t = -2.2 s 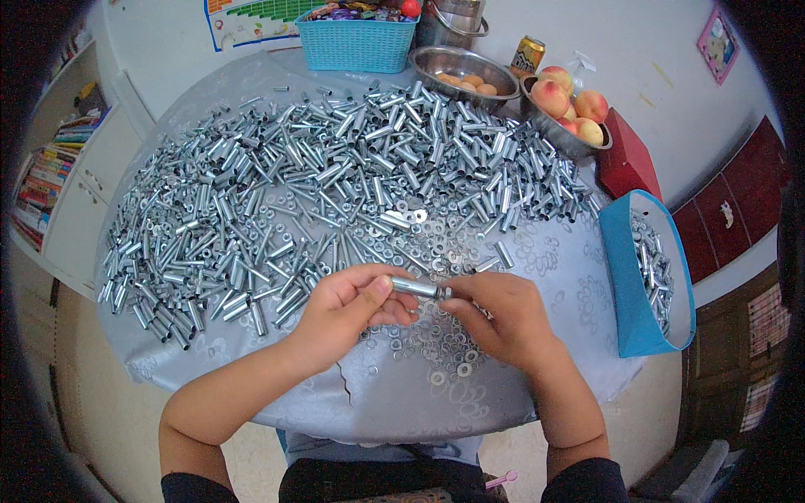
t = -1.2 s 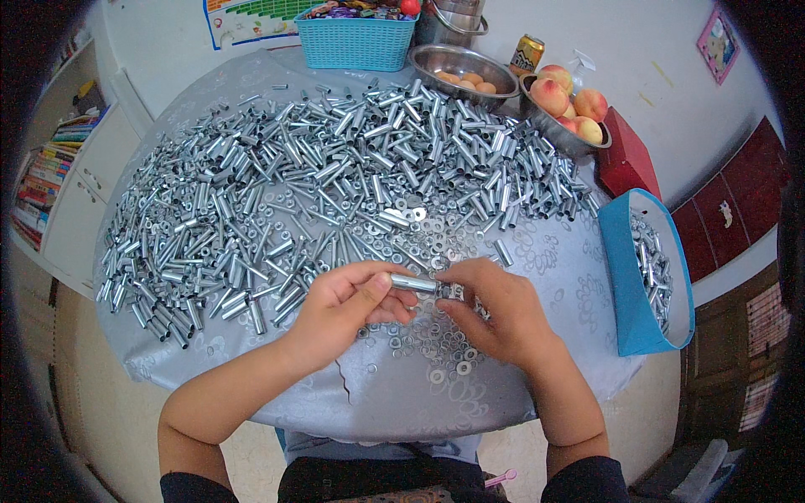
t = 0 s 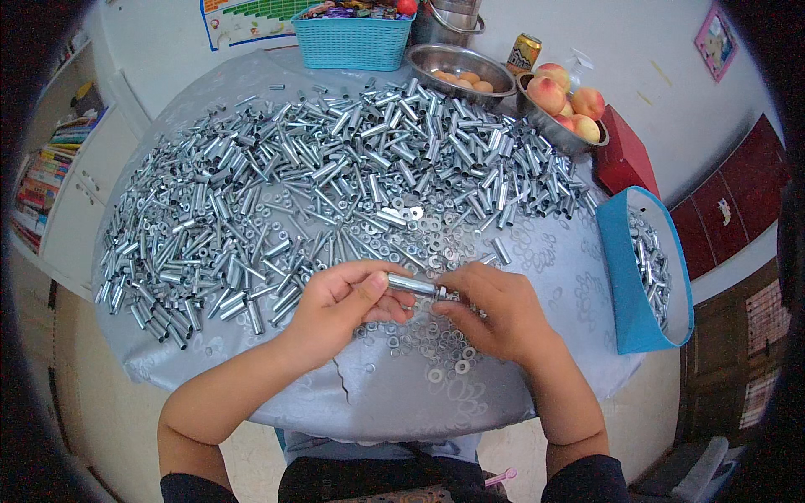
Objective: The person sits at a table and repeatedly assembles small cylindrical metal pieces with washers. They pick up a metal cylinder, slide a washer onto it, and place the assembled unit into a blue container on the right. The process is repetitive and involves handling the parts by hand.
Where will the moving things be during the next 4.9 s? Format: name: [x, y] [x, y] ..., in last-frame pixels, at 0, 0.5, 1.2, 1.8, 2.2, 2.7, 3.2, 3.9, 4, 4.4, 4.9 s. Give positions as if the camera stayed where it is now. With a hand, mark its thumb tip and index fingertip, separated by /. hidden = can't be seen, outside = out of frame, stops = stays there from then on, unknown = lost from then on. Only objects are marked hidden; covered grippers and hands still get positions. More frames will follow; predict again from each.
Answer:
sleeve anchor bolt with nut: [415, 285] [418, 290] [419, 292] [420, 294] [426, 304] [483, 234] hidden hidden hidden hidden hidden
metal sleeve tube: [484, 260] [484, 260] [484, 260] [484, 260] [484, 260] [484, 260] [484, 260] [484, 260] [485, 260] [473, 251] [436, 286]
left hand: [382, 274]/[408, 276] [384, 278]/[410, 279] [385, 281]/[412, 281] [387, 283]/[414, 282] [391, 317]/[413, 293] [408, 326]/[417, 255] [403, 315]/[397, 238] [349, 262]/[359, 220] [344, 260]/[356, 222] [358, 280]/[367, 253] [365, 286]/[366, 252]
right hand: [441, 312]/[445, 287] [438, 314]/[437, 286] [439, 318]/[441, 293] [436, 315]/[450, 303] [449, 285]/[464, 333] [513, 229]/[509, 272] [599, 203]/[583, 205] [502, 260]/[493, 241] [498, 266]/[487, 250] [478, 264]/[473, 247] [442, 300]/[433, 273]

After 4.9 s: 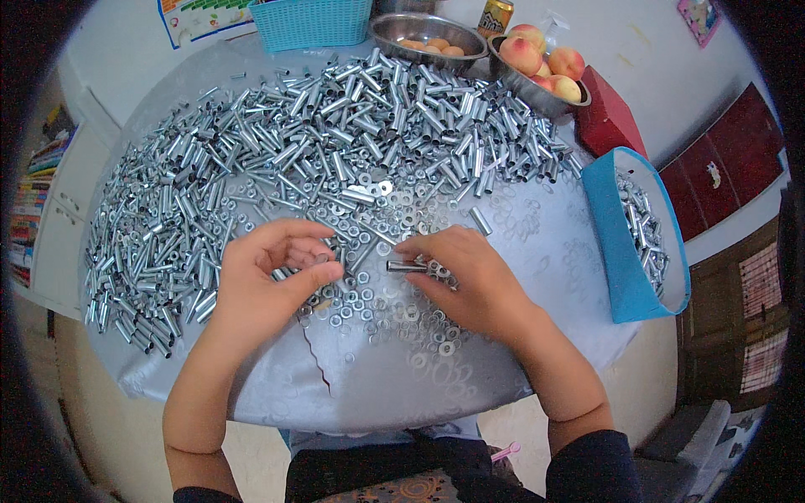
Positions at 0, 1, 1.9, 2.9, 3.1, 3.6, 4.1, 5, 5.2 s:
metal sleeve tube: [406, 267] [413, 249] [390, 303] [381, 257] [379, 256] [379, 255] [385, 268] [389, 282] [385, 278]
threaded steel bolt: [323, 258] [362, 252] [400, 304] [384, 255] [383, 254] [382, 253] [390, 266] [395, 281] [391, 277]
flat metal washer: hidden hidden hidden hidden hidden hidden [417, 255] [409, 276] [405, 272]
left hand: [333, 272]/[330, 236] [339, 262]/[338, 232] [375, 317]/[381, 281] [355, 261]/[363, 253] [356, 259]/[363, 251] [353, 257]/[363, 250] [363, 271]/[371, 264] [369, 282]/[378, 279] [366, 278]/[377, 275]
right hand: [419, 279]/[405, 251] [417, 264]/[418, 240] [403, 320]/[401, 294] [414, 287]/[406, 271] [417, 284]/[415, 269] [427, 278]/[429, 262] [422, 262]/[423, 249] [429, 263]/[416, 250] [433, 258]/[420, 247]

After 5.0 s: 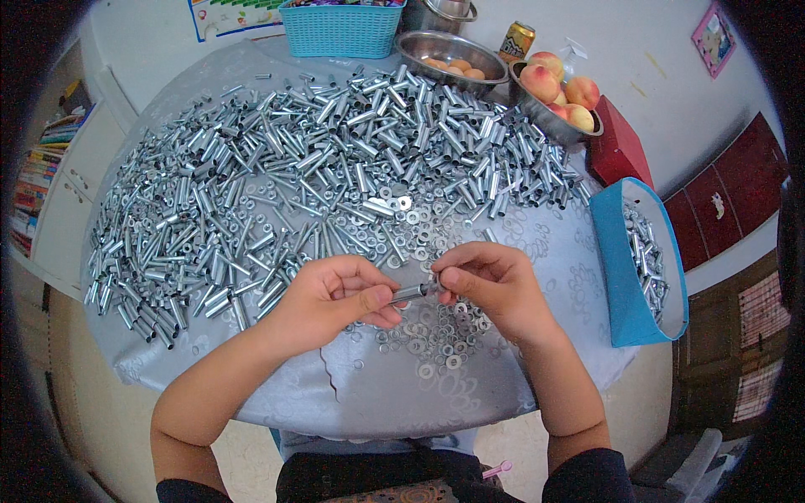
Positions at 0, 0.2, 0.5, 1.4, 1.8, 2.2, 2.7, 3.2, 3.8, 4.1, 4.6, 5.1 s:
metal sleeve tube: [407, 293] [405, 289] [390, 271] [400, 281] [407, 292] [406, 288] [407, 288] [387, 256] [388, 257] [391, 260] [403, 275] [403, 279]
threaded steel bolt: [410, 293] [407, 289] [393, 269] [402, 280] [410, 291] [408, 287] [409, 287] [389, 254] [390, 255] [393, 259] [405, 275] [405, 278]
flat metal washer: [424, 289] [421, 285] [404, 261] [416, 274] [425, 287] [423, 283] [422, 283] [402, 247] [404, 249] [407, 254] [420, 272] [419, 277]
small spring washer: hidden hidden hidden [432, 279] [434, 282] [434, 272] [427, 281] [406, 246] [408, 248] [410, 253] [422, 271] [421, 277]
left hand: [386, 292]/[393, 290] [383, 288]/[393, 286] [370, 270]/[383, 270] [380, 279]/[389, 276] [386, 292]/[394, 289] [385, 289]/[392, 287] [383, 287]/[391, 286] [360, 256]/[370, 254] [364, 257]/[373, 254] [368, 262]/[375, 260] [378, 281]/[383, 275] [377, 282]/[381, 275]
right hand: [446, 278]/[434, 265] [450, 273]/[438, 262] [464, 257]/[458, 242] [443, 286]/[443, 277] [440, 284]/[441, 275] [441, 279]/[440, 271] [431, 294]/[434, 275] [424, 323]/[414, 299] [403, 335]/[385, 320] [428, 290]/[426, 264] [436, 282]/[436, 257] [436, 289]/[432, 266]

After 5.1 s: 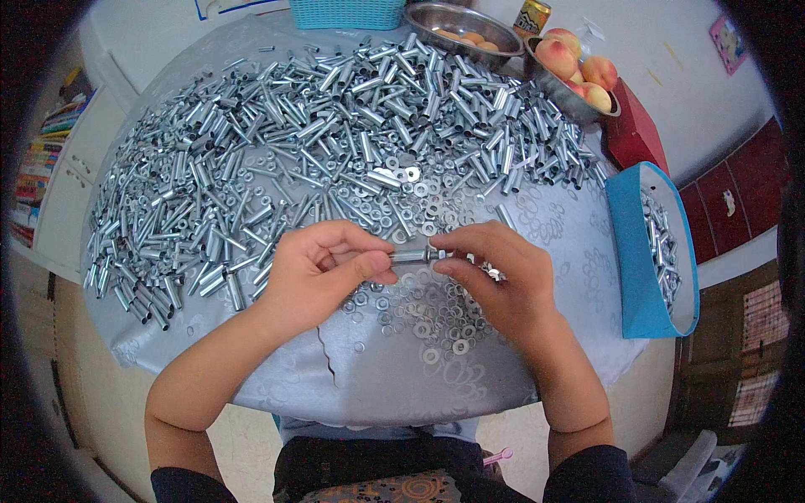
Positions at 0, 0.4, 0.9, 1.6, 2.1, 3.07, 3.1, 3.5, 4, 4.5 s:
metal sleeve tube: [409, 255] [405, 254] [408, 258] [408, 264] [410, 263] [394, 289] [395, 289] [398, 294] [399, 289] [404, 299]
flat metal washer: [426, 254] [424, 254] [427, 258] [427, 266] [430, 264] [415, 285] [415, 286] [409, 294] [410, 288] hidden
hex nut: [441, 254] [439, 255] [443, 258] [441, 268] [444, 266] [429, 284] [428, 285] [422, 293] [423, 288] [419, 297]
left hand: [381, 259]/[386, 251] [376, 257]/[383, 247] [379, 261]/[386, 251] [380, 267]/[387, 255] [381, 265]/[386, 256] [386, 269]/[384, 312] [386, 269]/[385, 312] [386, 281]/[391, 296] [389, 275]/[380, 306] [399, 288]/[393, 311]
right hand: [445, 267]/[442, 243] [439, 278]/[437, 241] [438, 281]/[444, 250] [434, 298]/[433, 250] [443, 287]/[437, 252] [424, 307]/[418, 277] [424, 308]/[417, 277] [416, 320]/[420, 284] [427, 312]/[427, 280] [423, 312]/[428, 292]

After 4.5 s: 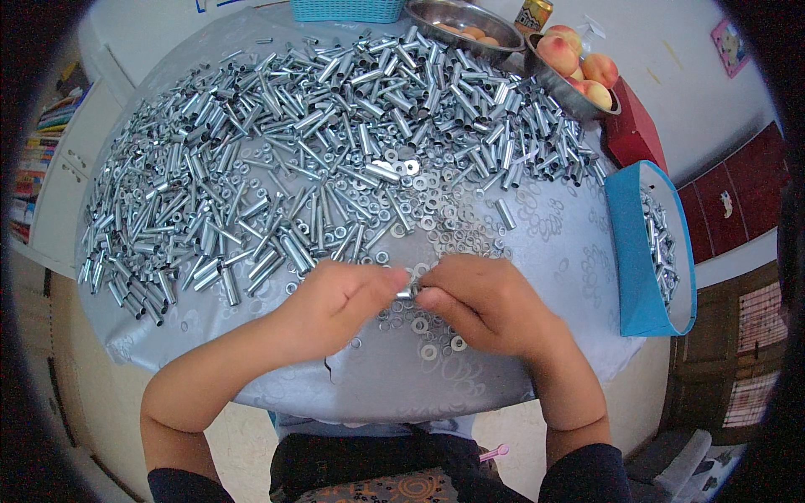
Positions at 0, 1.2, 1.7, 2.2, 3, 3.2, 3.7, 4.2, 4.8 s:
metal sleeve tube: [402, 294] [400, 291] [403, 298] [404, 296] [400, 289] [402, 294] [409, 311] [403, 307] [400, 308]
flat metal washer: hidden [412, 291] hidden hidden [411, 289] [413, 292] hidden hidden [409, 309]
hex nut: [418, 292] [422, 291] [423, 298] [420, 296] [421, 289] [423, 292] [425, 301] [427, 310] [417, 309]
left hand: [398, 283]/[390, 306] [392, 281]/[394, 287] [396, 288]/[401, 291] [396, 286]/[397, 294] [396, 279]/[386, 306] [398, 282]/[391, 303] [406, 299]/[389, 319] [401, 299]/[391, 315] [400, 295]/[384, 318]
right hand: [422, 307]/[427, 287] [425, 312]/[425, 276] [420, 321]/[425, 289] [425, 314]/[433, 287] [423, 310]/[426, 279] [423, 309]/[423, 273] [428, 307]/[421, 258] [420, 323]/[411, 251] [428, 325]/[417, 291]

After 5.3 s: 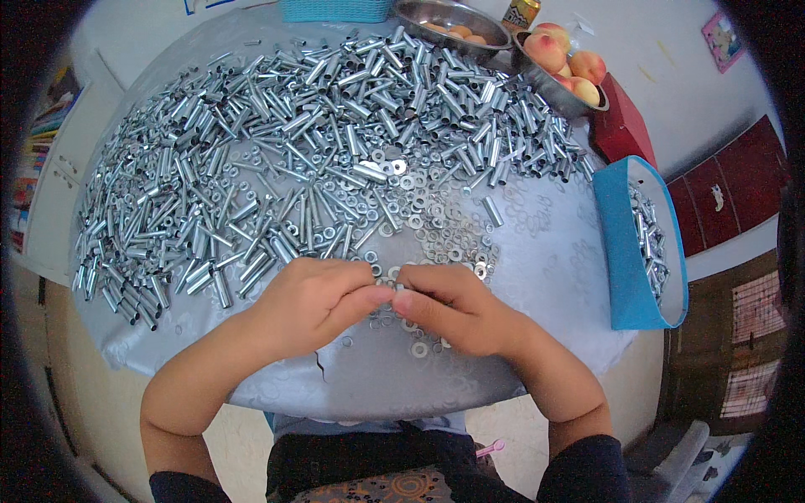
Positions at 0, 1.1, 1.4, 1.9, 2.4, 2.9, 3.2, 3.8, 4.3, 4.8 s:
threaded steel bolt: hidden hidden hidden hidden [345, 229] [375, 254] [388, 273] [393, 270] [425, 264] [429, 261]
left hand: [380, 298]/[365, 298] [331, 223]/[334, 181] [330, 215]/[321, 170] [321, 259]/[329, 205] [335, 254]/[347, 217] [367, 268]/[365, 238] [369, 282]/[364, 254] [232, 218]/[241, 198] [377, 308]/[384, 275] [382, 308]/[389, 271]
right hand: [395, 310]/[415, 309] [591, 173]/[579, 180] [529, 172]/[523, 185] [409, 288]/[406, 263] [405, 284]/[399, 253] [401, 286]/[399, 263] [403, 287]/[398, 269] [416, 272]/[410, 254] [433, 272]/[434, 237] [439, 268]/[442, 235]

